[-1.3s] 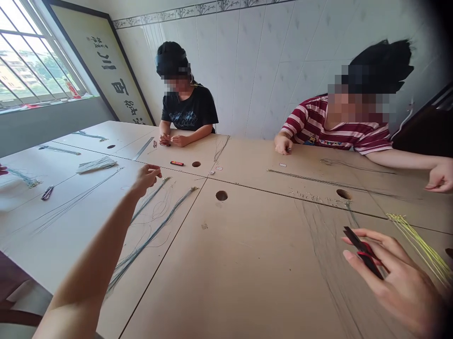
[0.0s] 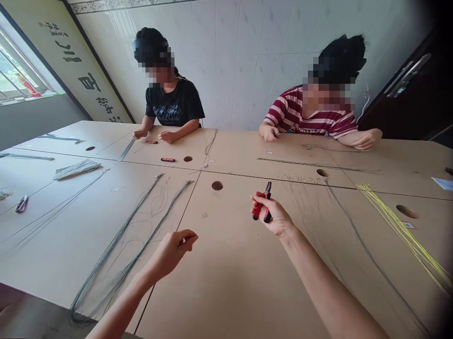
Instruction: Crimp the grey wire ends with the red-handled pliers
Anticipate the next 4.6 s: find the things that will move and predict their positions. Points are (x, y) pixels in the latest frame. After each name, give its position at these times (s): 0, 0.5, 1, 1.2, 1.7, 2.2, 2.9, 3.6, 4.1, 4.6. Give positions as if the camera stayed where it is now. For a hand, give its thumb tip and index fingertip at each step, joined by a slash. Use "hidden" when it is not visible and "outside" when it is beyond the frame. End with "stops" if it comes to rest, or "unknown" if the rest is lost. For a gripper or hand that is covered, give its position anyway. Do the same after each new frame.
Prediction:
red-handled pliers: (263, 204) (283, 192) (281, 188) (274, 187) (269, 187) (263, 189) (265, 195) (268, 198) (260, 194) (260, 196)
single thin grey wire: (223, 218) (196, 237) (224, 239) (224, 238) (229, 229) (230, 226) (223, 237) (228, 236) stops
right hand: (252, 196)/(257, 194) (275, 186)/(279, 184) (276, 190)/(277, 188) (271, 190)/(272, 188) (265, 189)/(267, 188) (255, 191)/(252, 189) (248, 190)/(248, 194) (253, 192)/(253, 194) (247, 194)/(247, 197) (245, 195)/(247, 201)

